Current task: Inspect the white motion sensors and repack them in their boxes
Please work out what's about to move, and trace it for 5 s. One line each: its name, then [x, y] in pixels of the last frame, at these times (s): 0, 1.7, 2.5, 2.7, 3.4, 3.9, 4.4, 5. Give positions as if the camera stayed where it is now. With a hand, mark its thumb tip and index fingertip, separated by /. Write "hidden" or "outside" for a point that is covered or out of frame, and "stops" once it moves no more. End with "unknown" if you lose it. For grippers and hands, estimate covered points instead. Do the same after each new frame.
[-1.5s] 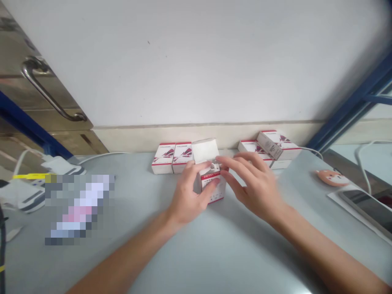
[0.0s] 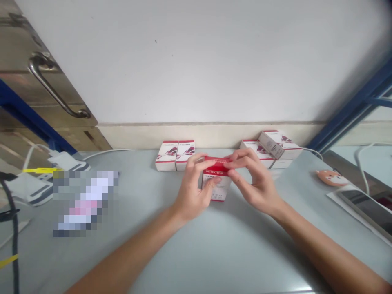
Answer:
red and white sensor box: [216, 179] [170, 142] [169, 141] [169, 141] [170, 145] stops
red and white sensor box: [253, 149] [253, 149] [253, 149] [253, 149] [246, 153] [228, 152] [210, 164] [214, 169]
right hand: [230, 174]/[227, 171] [170, 158]/[159, 152] [163, 157]/[155, 150] [175, 162]/[162, 149] [231, 156]/[230, 147] [225, 147]/[227, 140] unknown

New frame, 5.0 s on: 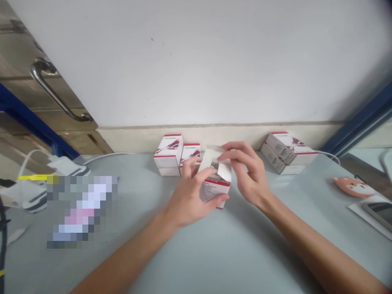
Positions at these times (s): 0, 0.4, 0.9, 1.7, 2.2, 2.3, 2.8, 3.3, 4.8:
red and white sensor box: [214, 184] [213, 184] [206, 178] [202, 172] [208, 175] [207, 174] [207, 174] [202, 172] [205, 172]
small white mounting bracket: hidden [210, 171] [209, 171] [208, 169] [235, 151] [237, 160] [233, 170] stops
left hand: [223, 194]/[216, 174] [220, 192]/[197, 168] [212, 184]/[204, 181] [210, 178]/[206, 171] [213, 182]/[203, 179] [213, 182]/[203, 181] [213, 181]/[202, 177] [208, 177]/[194, 164] [207, 177]/[196, 163]
right hand: [234, 160]/[220, 160] [230, 160]/[222, 162] [230, 167]/[218, 168] [214, 172]/[205, 164] [239, 153]/[236, 144] [236, 160]/[232, 156] [241, 159]/[232, 154] [227, 169]/[218, 166] [236, 157]/[234, 156]

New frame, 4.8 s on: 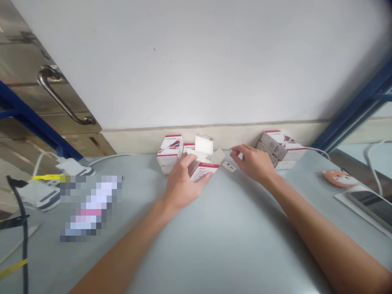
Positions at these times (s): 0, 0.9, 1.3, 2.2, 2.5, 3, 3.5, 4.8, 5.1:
red and white sensor box: [205, 167] [212, 166] [215, 168] [220, 151] [230, 143] [230, 149] [223, 154] stops
white motion sensor: hidden hidden hidden hidden [252, 154] [255, 154] [235, 171] [221, 190] [221, 190]
clear plastic bag: hidden hidden hidden hidden [257, 149] [260, 149] [239, 163] [227, 134] [229, 139]
left hand: [207, 173]/[196, 160] [210, 177]/[223, 162] [213, 177]/[220, 160] [219, 163]/[220, 142] [226, 152]/[235, 133] [223, 156]/[233, 140] [236, 185]/[227, 166] [223, 178]/[229, 182] [225, 181]/[229, 182]
right hand: [233, 155]/[232, 154] [223, 161]/[221, 168] [224, 162]/[221, 162] unknown

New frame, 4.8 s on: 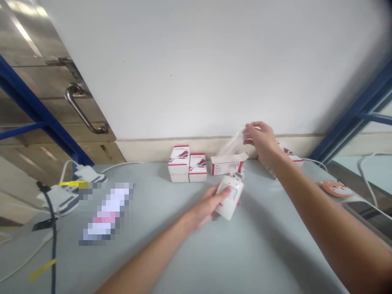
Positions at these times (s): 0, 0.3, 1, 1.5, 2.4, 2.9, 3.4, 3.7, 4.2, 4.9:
white motion sensor: [228, 197] [228, 196] [223, 193] [233, 207] [228, 204] [226, 203] [227, 203] [227, 202] [227, 199] [223, 193]
left hand: [232, 185]/[235, 189] [233, 189]/[235, 189] [218, 184]/[230, 178] [227, 196]/[244, 195] [221, 191]/[235, 199] [220, 192]/[234, 195] [220, 195]/[234, 193] [219, 194]/[234, 192] [219, 190]/[234, 190] [215, 185]/[230, 183]
right hand: [244, 128]/[247, 130] [240, 144]/[244, 138] [242, 160]/[238, 168] [299, 139]/[295, 140] [299, 131]/[297, 138] [287, 137]/[286, 138] [282, 140]/[287, 134] [284, 140]/[291, 134] [273, 145]/[278, 139] [237, 166]/[237, 168]

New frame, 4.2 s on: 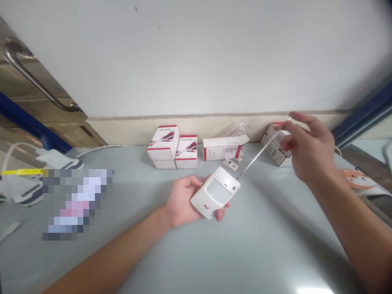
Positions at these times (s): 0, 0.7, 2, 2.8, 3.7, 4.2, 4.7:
white motion sensor: [215, 193] [211, 186] [206, 182] [206, 182] [214, 187] [214, 189] [210, 180]
clear plastic bag: [236, 130] [236, 130] [263, 131] [246, 155] [235, 157] [229, 156] [219, 160]
left hand: [205, 183]/[225, 183] [201, 176]/[220, 174] [203, 171]/[214, 172] [201, 169]/[217, 175] [211, 171]/[212, 158] [210, 171]/[221, 172] [209, 169]/[211, 163]
right hand: [282, 124]/[289, 116] [231, 153]/[231, 155] [282, 128]/[287, 116] [269, 142]/[273, 135] [258, 144]/[259, 141] [244, 143]/[246, 137] [218, 175]/[212, 168]

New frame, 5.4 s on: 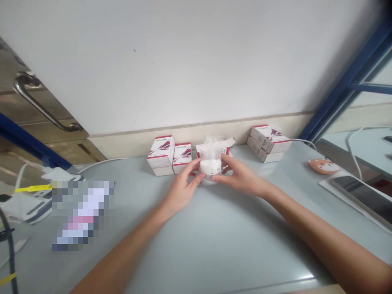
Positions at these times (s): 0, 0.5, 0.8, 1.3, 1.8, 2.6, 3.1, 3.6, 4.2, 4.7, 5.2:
white motion sensor: [211, 167] [211, 168] [208, 170] [209, 172] [209, 175] [192, 164] [193, 165] [201, 160] [206, 170] [206, 174] [203, 160]
clear plastic bag: [211, 157] [207, 159] [207, 165] [209, 170] [209, 173] [191, 163] [192, 163] [201, 160] [208, 170] [207, 173] [205, 160]
left hand: [205, 173]/[203, 160] [204, 180]/[202, 180] [207, 179]/[203, 164] [211, 185]/[207, 171] [216, 188]/[209, 172] [192, 162]/[195, 159] [196, 164]/[195, 155] [203, 176]/[179, 145] [208, 183]/[198, 166] [199, 166]/[200, 171] [190, 165]/[206, 167]
right hand: [211, 178]/[209, 165] [215, 173]/[213, 166] [214, 185]/[211, 174] [213, 186]/[211, 177] [211, 191]/[207, 179] [213, 165]/[210, 161] [211, 163]/[209, 163] [218, 165]/[219, 162] [219, 162]/[221, 164] [218, 163]/[221, 168] [218, 159]/[221, 166]

